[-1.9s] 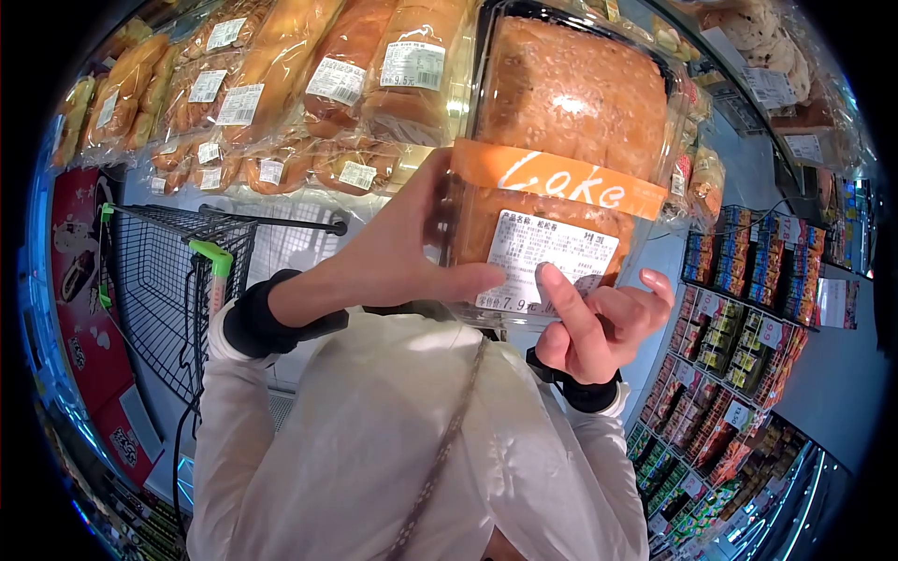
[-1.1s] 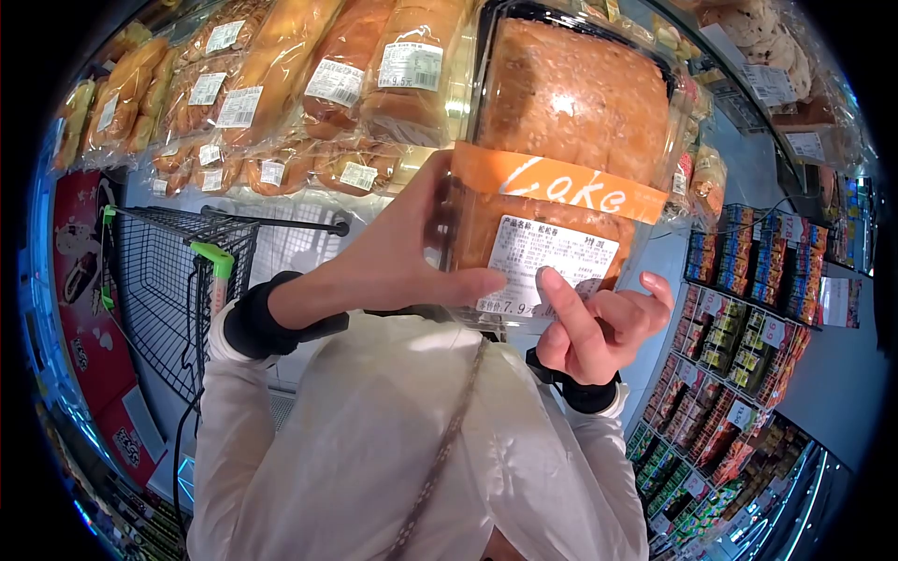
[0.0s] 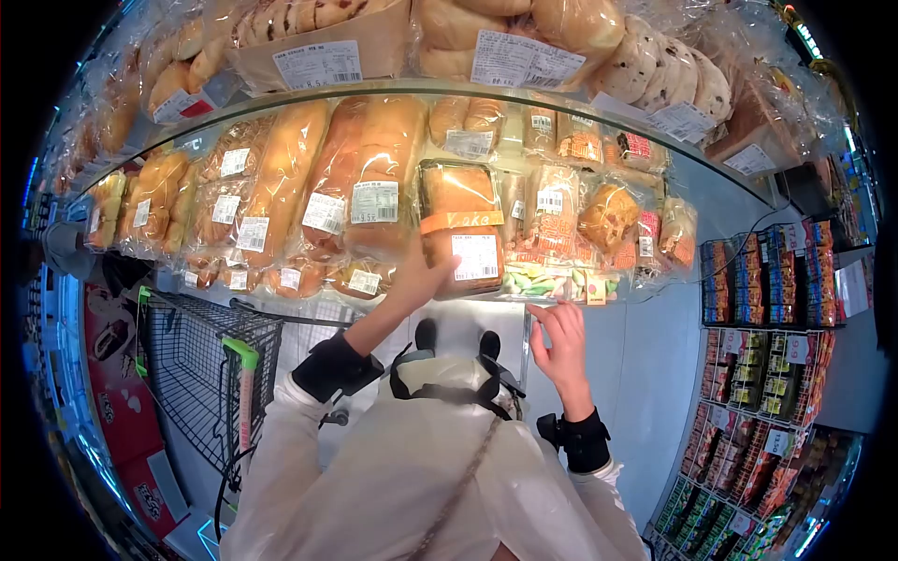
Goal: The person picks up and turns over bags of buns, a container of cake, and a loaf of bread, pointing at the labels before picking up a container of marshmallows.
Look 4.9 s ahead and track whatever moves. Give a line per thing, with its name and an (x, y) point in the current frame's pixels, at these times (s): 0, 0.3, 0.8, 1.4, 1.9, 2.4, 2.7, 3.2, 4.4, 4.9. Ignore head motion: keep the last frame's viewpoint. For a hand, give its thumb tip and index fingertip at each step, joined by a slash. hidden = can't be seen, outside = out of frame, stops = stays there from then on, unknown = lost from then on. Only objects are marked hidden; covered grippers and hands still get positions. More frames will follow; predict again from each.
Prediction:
clear cake container with orange band: (462, 229) (459, 217) (456, 205) (459, 205) (461, 204) (463, 212) stops
left hand: (455, 259)/(428, 231) (451, 230)/(427, 215) (446, 221)/(426, 204) (441, 223)/(429, 217) (441, 224)/(428, 210) (462, 276)/(448, 249) (386, 376)/(369, 361) (270, 461)/(252, 455) (236, 404)/(229, 397) (233, 390)/(229, 382)
right hand: (537, 324)/(533, 308) (548, 318)/(544, 304) (561, 308)/(557, 296) (566, 306)/(561, 296) (568, 313)/(564, 301) (569, 324)/(564, 316) (508, 352)/(498, 347) (329, 407)/(317, 401) (236, 390)/(233, 382) (224, 356)/(211, 349)

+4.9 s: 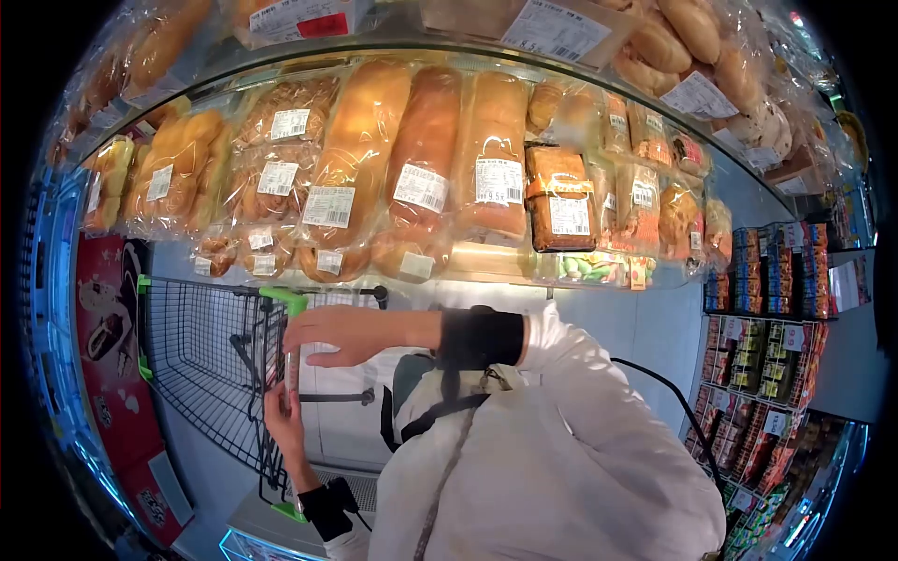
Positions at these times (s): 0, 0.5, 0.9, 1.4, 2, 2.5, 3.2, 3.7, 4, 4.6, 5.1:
shopping cart with green corners: (227, 367) (216, 353) stops
bagged light-brown segmented loaf: (495, 157) (495, 157) (491, 156) (490, 156) (492, 181) (487, 215) hidden hidden hidden hidden hidden
left hand: (291, 396)/(284, 386) (406, 247)/(398, 216) (463, 220)/(448, 194) (467, 196)/(458, 176) (446, 248)/(438, 201) (462, 311)/(462, 234) (456, 343)/(481, 292) (443, 368)/(479, 314) (446, 370)/(467, 313) (450, 368)/(460, 314) (449, 367)/(474, 308)
right hand: (313, 360)/(293, 352) (521, 227)/(538, 199) (525, 206)/(520, 202) (538, 187)/(514, 199) (522, 215)/(483, 213) (518, 241)/(477, 241) unknown

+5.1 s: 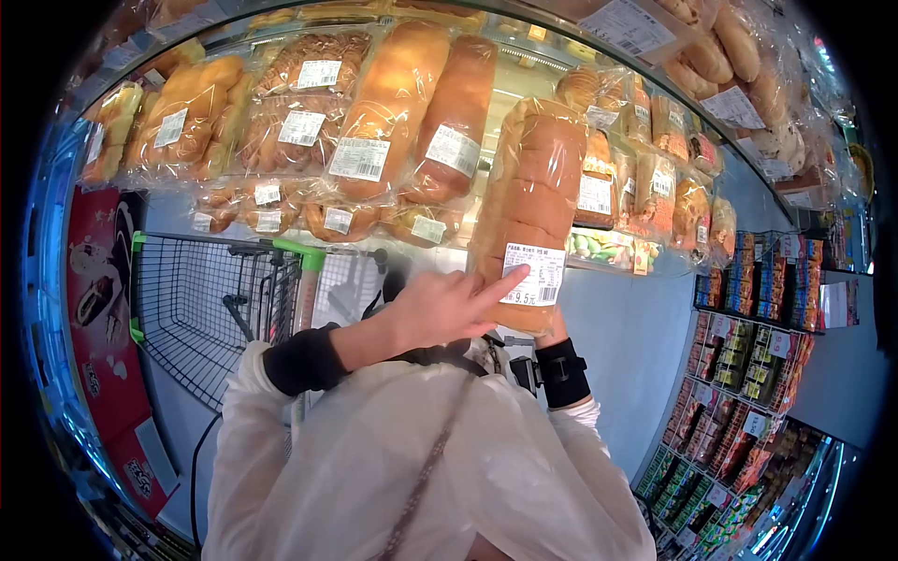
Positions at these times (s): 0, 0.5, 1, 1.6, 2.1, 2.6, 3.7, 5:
bagged golden long loaf: (387, 112) (387, 112) (387, 112) (387, 112) (387, 112) (387, 112) (396, 91) (466, 197)
left hand: (483, 328)/(520, 269) (492, 279)/(504, 211) (503, 182)/(494, 124) (476, 187)/(468, 147) (331, 199)/(337, 200) (343, 172)/(359, 166) (295, 159)/(326, 172) (420, 176)/(418, 150)

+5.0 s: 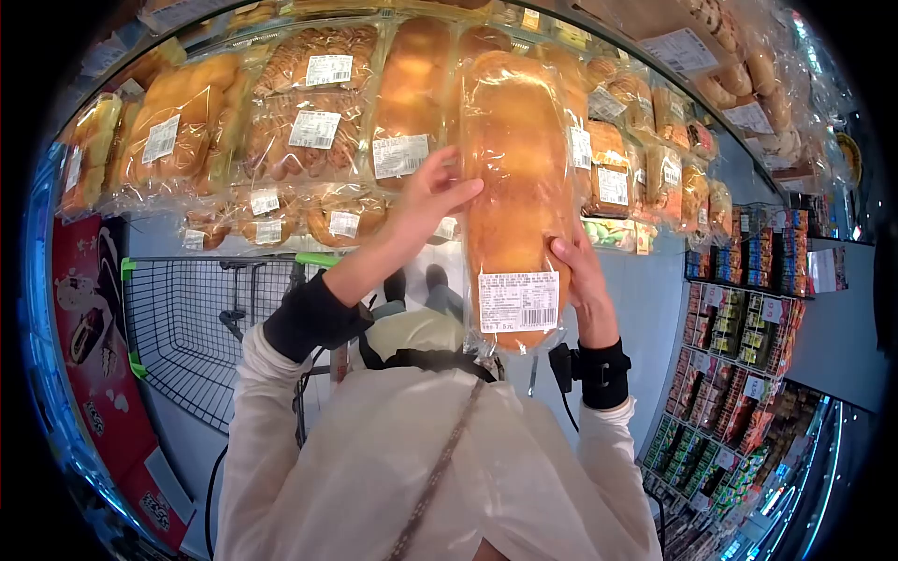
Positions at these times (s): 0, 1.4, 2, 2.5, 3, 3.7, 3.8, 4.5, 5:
bagged golden long loaf: (516, 201) (460, 121) (507, 108) (485, 120) (480, 153) (480, 153) (480, 153) (480, 153) hidden
left hand: (477, 182)/(463, 153) (440, 95)/(426, 73) (497, 82)/(467, 68) (475, 102)/(455, 88) (388, 153)/(385, 134) (584, 268)/(580, 253) (593, 280)/(589, 267) (572, 309)/(571, 303) (565, 309)/(564, 303)
right hand: (551, 240)/(550, 194) (568, 205)/(554, 175) (630, 197)/(613, 182) (546, 225)/(531, 223) (512, 233)/(500, 237) (634, 325)/(625, 325) (640, 329)/(632, 329) (605, 314)/(599, 314) (627, 260)/(621, 258)

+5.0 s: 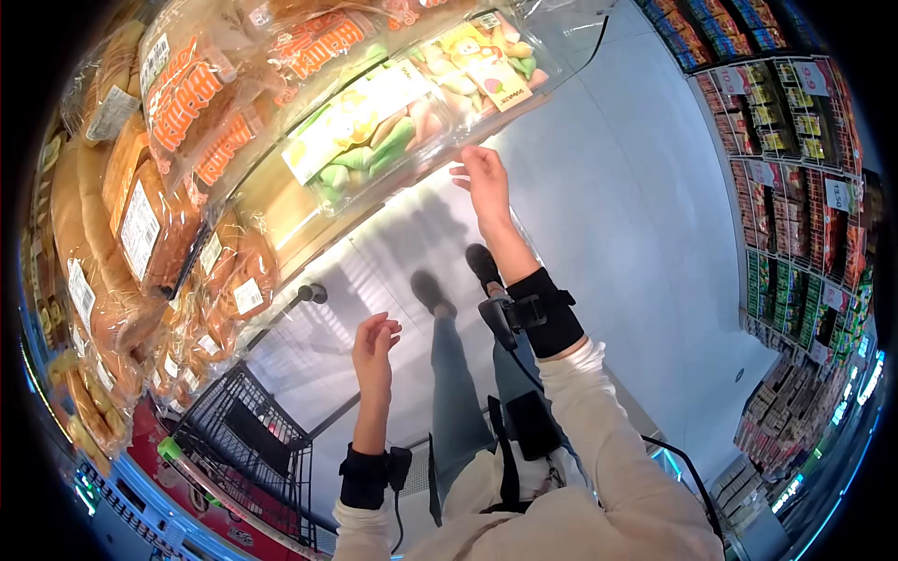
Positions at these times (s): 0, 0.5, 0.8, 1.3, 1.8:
clear container of pastel marshmallows: (365, 136) (369, 133) (370, 137) (367, 278) (410, 277)
left hand: (385, 329)/(386, 315) (419, 294)/(420, 283) (405, 305)/(407, 292) (328, 337)/(338, 316) (389, 345)/(382, 321)
right hand: (466, 150)/(461, 151) (443, 128)/(451, 130) (446, 142)/(458, 144) (454, 257)/(463, 247) (494, 214)/(502, 228)

